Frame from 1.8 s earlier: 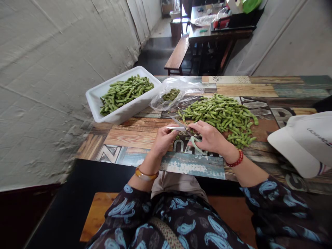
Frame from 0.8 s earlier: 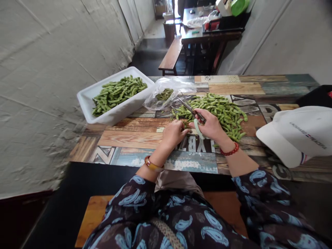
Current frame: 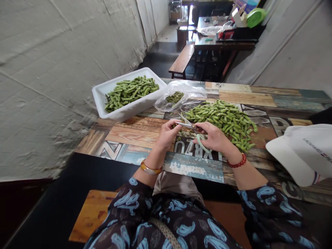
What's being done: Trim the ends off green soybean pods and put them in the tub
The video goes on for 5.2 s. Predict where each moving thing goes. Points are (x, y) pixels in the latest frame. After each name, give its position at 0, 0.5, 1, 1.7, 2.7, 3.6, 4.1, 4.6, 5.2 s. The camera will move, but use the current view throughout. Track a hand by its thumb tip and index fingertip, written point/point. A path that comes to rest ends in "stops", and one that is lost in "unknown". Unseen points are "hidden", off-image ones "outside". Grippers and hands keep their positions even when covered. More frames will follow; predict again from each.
scissors with pale green handles: (195, 129) (193, 131) (197, 127) (194, 129) (197, 127) (206, 119) (206, 121) (200, 122) (199, 124)
handful of green soybean pods: (176, 126) (177, 128) (179, 124) (176, 126) (179, 129) (181, 120) (182, 116) (184, 114) (185, 117)
right hand: (193, 141)/(193, 127) (192, 142)/(192, 129) (194, 135)/(194, 125) (192, 141)/(192, 127) (194, 135)/(194, 125) (200, 125)/(202, 115) (200, 126)/(201, 117) (197, 130)/(198, 119) (194, 134)/(197, 119)

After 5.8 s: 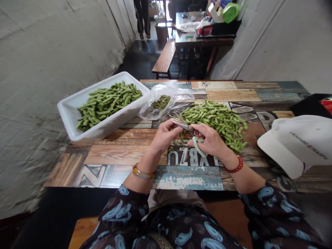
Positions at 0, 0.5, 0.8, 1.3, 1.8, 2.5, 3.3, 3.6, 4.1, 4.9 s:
scissors with pale green handles: (191, 131) (195, 129) (193, 128) (194, 128) (194, 129) (200, 124) (199, 125) (193, 129) (191, 129) (195, 128)
handful of green soybean pods: (176, 127) (174, 122) (172, 121) (175, 122) (175, 121) (175, 123) (175, 125) (174, 125) (174, 126) (174, 123)
left hand: (185, 128)/(183, 126) (179, 123)/(174, 123) (176, 122)/(171, 122) (180, 123)/(175, 122) (179, 123)/(174, 122) (178, 125)/(175, 123) (179, 124)/(174, 125) (176, 122)/(171, 122) (181, 125)/(175, 126) (177, 123)/(174, 121)
right hand: (188, 143)/(188, 128) (191, 138)/(191, 125) (189, 140)/(191, 125) (189, 140)/(191, 125) (189, 140)/(190, 127) (194, 132)/(194, 121) (194, 133)/(194, 122) (189, 140)/(190, 126) (187, 141)/(189, 127) (190, 137)/(192, 125)

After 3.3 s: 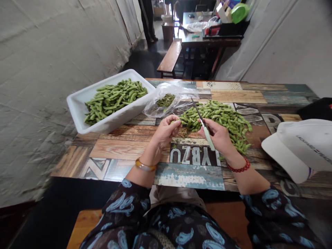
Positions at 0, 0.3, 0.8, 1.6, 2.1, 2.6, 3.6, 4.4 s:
scissors with pale green handles: (203, 124) (197, 127) (195, 128) (199, 127) (195, 130) (195, 130) (201, 125) (197, 129)
left hand: (183, 122)/(178, 122) (180, 119)/(175, 120) (185, 122)/(179, 124) (181, 120)/(178, 119) (188, 125)/(188, 125) (188, 127)/(188, 127) (178, 120)/(177, 122) (183, 121)/(179, 124)
right hand: (197, 132)/(198, 121) (193, 138)/(194, 124) (191, 140)/(193, 126) (194, 135)/(196, 123) (192, 140)/(193, 126) (191, 141)/(192, 127) (197, 132)/(197, 121) (192, 138)/(193, 125)

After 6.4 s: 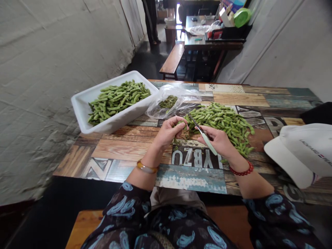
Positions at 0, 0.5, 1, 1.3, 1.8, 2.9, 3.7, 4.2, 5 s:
scissors with pale green handles: (202, 133) (198, 132) (196, 133) (197, 132) (201, 130) (196, 132) (202, 130) (211, 124) (220, 119)
handful of green soybean pods: (180, 124) (177, 124) (179, 126) (180, 125) (174, 130) (177, 126) (171, 127) (163, 149) (185, 124)
single green soybean pod: (174, 142) (174, 142) (174, 142) (174, 142) (174, 142) (174, 142) (174, 142) (169, 155) hidden
left hand: (188, 124)/(187, 124) (187, 124)/(182, 123) (191, 128)/(188, 126) (191, 127)/(186, 127) (184, 121)/(177, 122) (189, 127)/(184, 126) (177, 119)/(175, 122) (168, 153)/(169, 152) (193, 125)/(187, 126)
right hand: (196, 139)/(196, 128) (194, 142)/(194, 129) (193, 142)/(193, 130) (194, 141)/(193, 130) (196, 138)/(197, 126) (193, 142)/(193, 130) (197, 139)/(196, 127) (205, 133)/(205, 121) (213, 126)/(210, 116)

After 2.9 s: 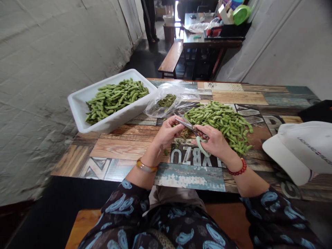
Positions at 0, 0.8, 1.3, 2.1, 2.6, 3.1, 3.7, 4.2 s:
scissors with pale green handles: (195, 131) (201, 129) (210, 123) (219, 118) (213, 121) (205, 130) (199, 135) (200, 134)
handful of green soybean pods: (176, 124) (169, 126) (162, 148) (184, 122) (177, 123) (169, 125) (174, 127) (174, 128)
left hand: (187, 125)/(182, 125) (176, 118)/(173, 121) (167, 152)/(168, 151) (192, 124)/(186, 125) (189, 125)/(182, 125) (181, 125)/(179, 124) (184, 126)/(182, 128) (185, 129)/(184, 130)
right hand: (192, 141)/(192, 128) (196, 138)/(195, 126) (204, 132)/(203, 119) (212, 125)/(209, 114) (206, 129)/(204, 117) (200, 138)/(198, 124) (196, 144)/(194, 132) (196, 143)/(192, 132)

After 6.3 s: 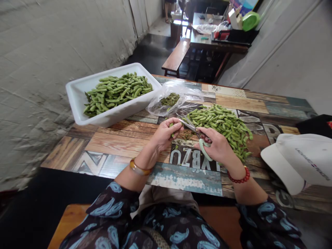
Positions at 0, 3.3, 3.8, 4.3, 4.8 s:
scissors with pale green handles: (198, 132) hidden (220, 124) (226, 121) (211, 127)

